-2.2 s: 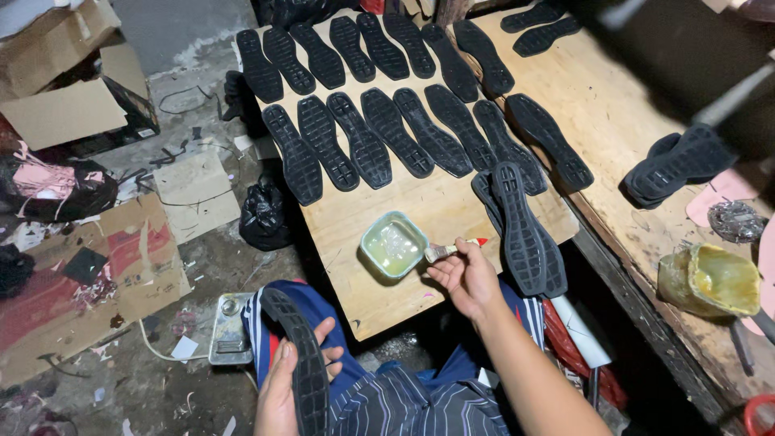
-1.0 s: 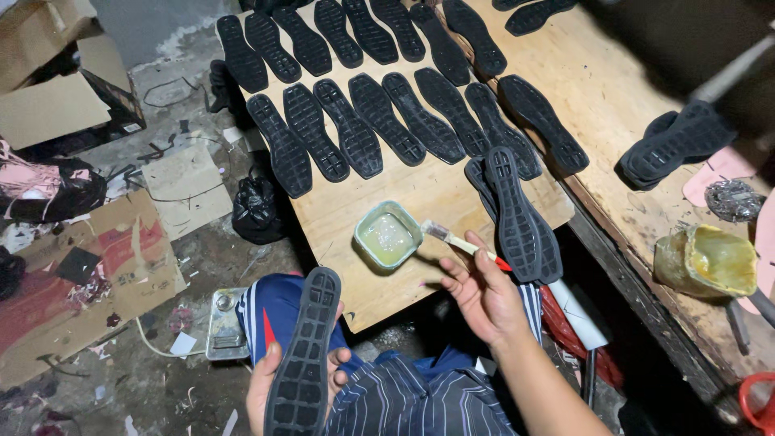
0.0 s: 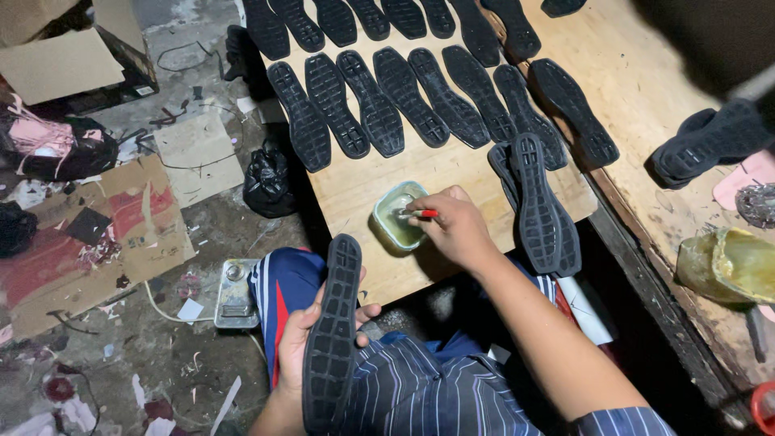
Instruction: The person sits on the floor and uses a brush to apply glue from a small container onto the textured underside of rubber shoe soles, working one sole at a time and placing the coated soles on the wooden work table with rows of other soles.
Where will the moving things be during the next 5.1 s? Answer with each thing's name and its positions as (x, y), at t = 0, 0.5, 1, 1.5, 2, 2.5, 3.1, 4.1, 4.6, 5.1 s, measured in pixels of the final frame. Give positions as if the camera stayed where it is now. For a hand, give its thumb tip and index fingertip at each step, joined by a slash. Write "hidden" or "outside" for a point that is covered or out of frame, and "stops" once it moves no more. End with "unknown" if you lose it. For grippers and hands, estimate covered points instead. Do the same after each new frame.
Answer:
black rubber shoe sole: (333, 334) (319, 337) (333, 328) (374, 323) (376, 320) (370, 318) (355, 323) (360, 305) (324, 303) (320, 292)
glue brush with red-tipped cream handle: (418, 213) (418, 202) (473, 228) (471, 235) (468, 240) (471, 250) (462, 273) (450, 289) (422, 217) (440, 205)
left hand: (310, 307)/(347, 269) (291, 301)/(338, 266) (314, 314)/(342, 248) (363, 320)/(385, 247) (362, 328)/(385, 251) (352, 325)/(378, 249) (327, 313)/(378, 252) (321, 310)/(382, 255) (287, 287)/(328, 238) (283, 290)/(327, 235)
right hand: (414, 223)/(414, 208) (412, 212)/(416, 200) (466, 233)/(469, 230) (471, 233)/(477, 225) (457, 244)/(471, 236) (466, 248)/(479, 240) (453, 280)/(453, 264) (442, 299)/(440, 285) (414, 226)/(419, 213) (439, 212)/(438, 202)

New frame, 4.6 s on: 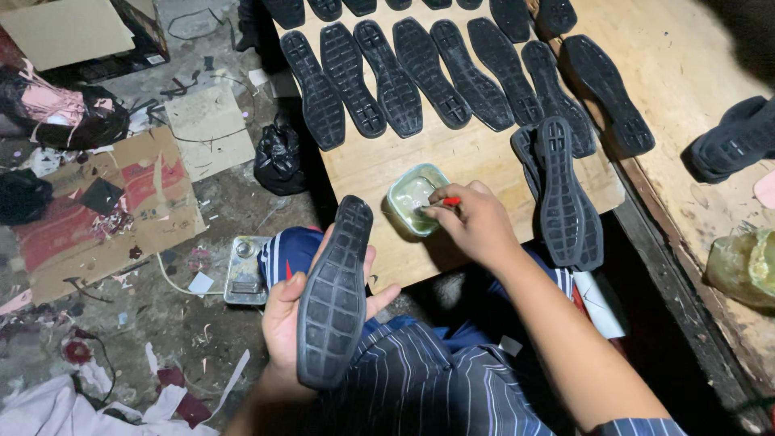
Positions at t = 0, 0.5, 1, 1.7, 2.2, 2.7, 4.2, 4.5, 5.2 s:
black rubber shoe sole: (335, 293) (331, 281) (378, 279) (378, 249) (381, 220) (385, 216) (403, 223) (397, 222) (388, 223)
glue brush with red-tipped cream handle: (440, 205) (459, 193) (479, 269) (458, 312) (464, 350) (467, 334) (469, 267) (453, 290) (476, 322)
left hand: (298, 275)/(341, 225) (293, 279)/(340, 221) (330, 293)/(394, 215) (336, 258)/(389, 189) (333, 230)/(381, 156) (336, 222)/(381, 149) (370, 222)/(400, 161) (369, 220)/(395, 159) (349, 213)/(389, 157)
right hand: (431, 214)/(436, 200) (458, 201)/(457, 189) (482, 274)/(480, 259) (454, 323)/(452, 312) (447, 356)/(449, 337) (464, 344)/(469, 326) (465, 274)/(467, 253) (448, 295)/(449, 278) (456, 333)/(457, 321)

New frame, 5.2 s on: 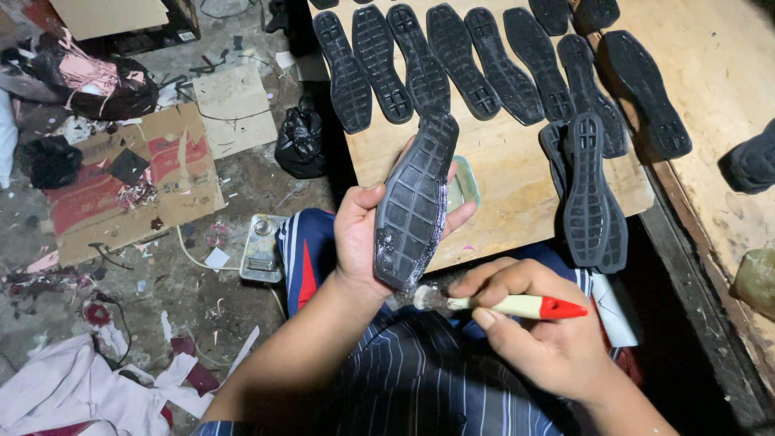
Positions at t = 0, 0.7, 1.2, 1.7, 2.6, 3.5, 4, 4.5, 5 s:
black rubber shoe sole: (415, 202) (429, 215) (434, 235) (426, 247) (303, 246) (405, 261) (404, 264) (407, 260) (399, 225)
glue brush with red-tipped cream handle: (499, 305) (481, 316) (463, 313) (470, 262) (448, 183) (467, 270) (476, 264) (492, 232) (440, 318)
left hand: (378, 189)/(421, 136) (373, 180)/(436, 147) (368, 198)/(444, 174) (358, 206)/(438, 186) (194, 220)/(313, 182) (327, 207)/(423, 183) (331, 219)/(426, 195) (339, 213)/(428, 198) (328, 177)/(403, 151)
right hand: (478, 315)/(480, 303) (467, 330)/(465, 313) (454, 312)/(454, 295) (456, 276)/(457, 258) (433, 191)/(442, 180) (455, 286)/(457, 269) (460, 275)/(467, 259) (478, 246)/(485, 228) (419, 329)/(421, 315)

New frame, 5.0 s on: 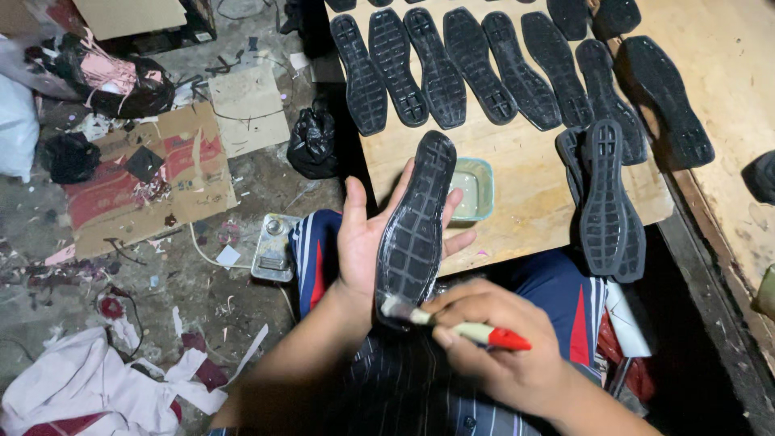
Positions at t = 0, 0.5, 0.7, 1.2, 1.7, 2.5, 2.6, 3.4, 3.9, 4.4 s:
black rubber shoe sole: (415, 230) (408, 202) (403, 198) (410, 219) (421, 255) (406, 293) (409, 298) (406, 283) (365, 262) (365, 254)
glue brush with red-tipped cream handle: (457, 326) (461, 323) (460, 328) (502, 290) (520, 254) (532, 242) (536, 235) (478, 283) (472, 191) (497, 194)
left hand: (346, 181)/(421, 156) (337, 156)/(409, 126) (327, 154)/(404, 121) (336, 172)/(417, 144) (354, 205)/(444, 187) (343, 244)/(442, 234) (348, 253)/(443, 240) (347, 229)/(435, 220) (305, 227)/(383, 215) (301, 223)/(387, 214)
right hand: (435, 336)/(438, 322) (446, 338)/(449, 322) (451, 337)/(452, 326) (487, 299)/(492, 283) (508, 262)/(513, 246) (532, 248)/(536, 233) (533, 238)/(537, 224) (469, 282)/(473, 267) (458, 200)/(464, 187) (489, 203)/(492, 191)

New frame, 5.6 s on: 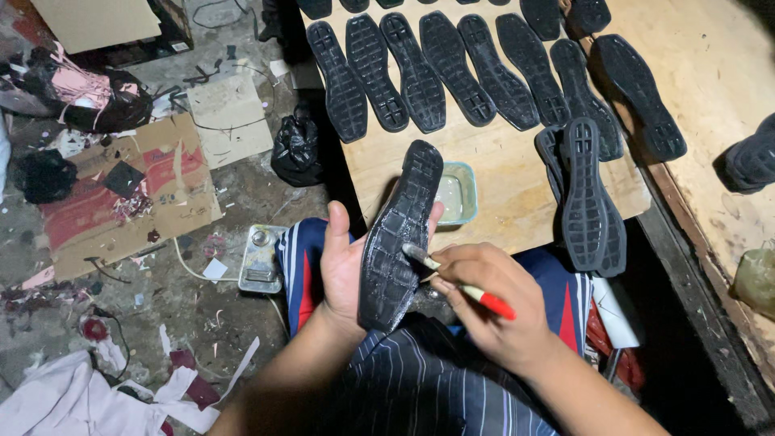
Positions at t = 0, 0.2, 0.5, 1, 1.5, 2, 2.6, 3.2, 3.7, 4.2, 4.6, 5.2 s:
black rubber shoe sole: (401, 236) (393, 234) (407, 247) (405, 255) (391, 270) (379, 279) (354, 287) (331, 284) (355, 299) (364, 308) (366, 299) (377, 275)
glue brush with red-tipped cream handle: (458, 282) (426, 338) (429, 327) (508, 250) (520, 254) (565, 236) (510, 196) (470, 190) (522, 246) (509, 253) (495, 280) (490, 266)
left hand: (325, 202)/(415, 186) (322, 199)/(406, 178) (335, 214)/(417, 187) (320, 223)/(422, 191) (292, 220)/(414, 193) (290, 241)/(406, 216) (258, 257)/(380, 221) (296, 248)/(360, 231) (323, 262)/(385, 240) (341, 275)/(400, 248) (348, 276)/(399, 241) (324, 240)/(400, 236)
right hand: (423, 309)/(433, 295) (412, 329)/(420, 319) (414, 312)/(425, 301) (483, 264)/(492, 250) (493, 263)/(500, 243) (537, 236)/(546, 221) (501, 203)/(503, 186) (460, 199)/(466, 186) (509, 258)/(508, 242) (502, 273)/(506, 258) (488, 290)/(492, 276) (479, 278)/(482, 259)

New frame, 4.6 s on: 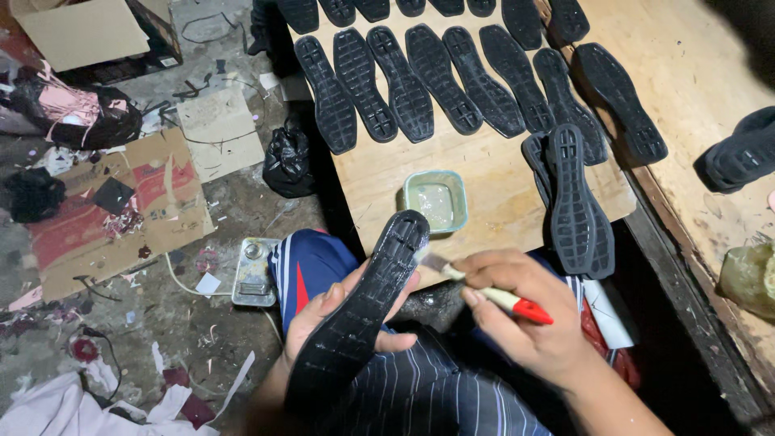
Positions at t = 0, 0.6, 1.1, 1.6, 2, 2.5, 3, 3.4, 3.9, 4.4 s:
black rubber shoe sole: (357, 311) (368, 287) (377, 269) (342, 266) (338, 268) (377, 268) (370, 250) (369, 218) (380, 221) (403, 238)
glue brush with red-tipped cream handle: (483, 288) (478, 274) (458, 298) (445, 214) (444, 202) (478, 257) (452, 301) (446, 325) (453, 351) (443, 356)
left hand: (339, 289)/(389, 252) (314, 253)/(389, 247) (313, 236)/(405, 233) (272, 239)/(356, 219) (268, 245)/(352, 221) (299, 248)/(396, 232) (295, 223)/(386, 206) (291, 200)/(381, 175) (306, 193)/(395, 170) (336, 207)/(422, 191)
right hand: (477, 298)/(480, 284) (468, 286)/(471, 267) (452, 315)/(453, 300) (438, 222)/(442, 209) (434, 212)/(439, 198) (475, 270)/(481, 252) (443, 315)/(445, 302) (432, 337)/(435, 320) (432, 364)/(430, 343) (426, 363)/(425, 347)

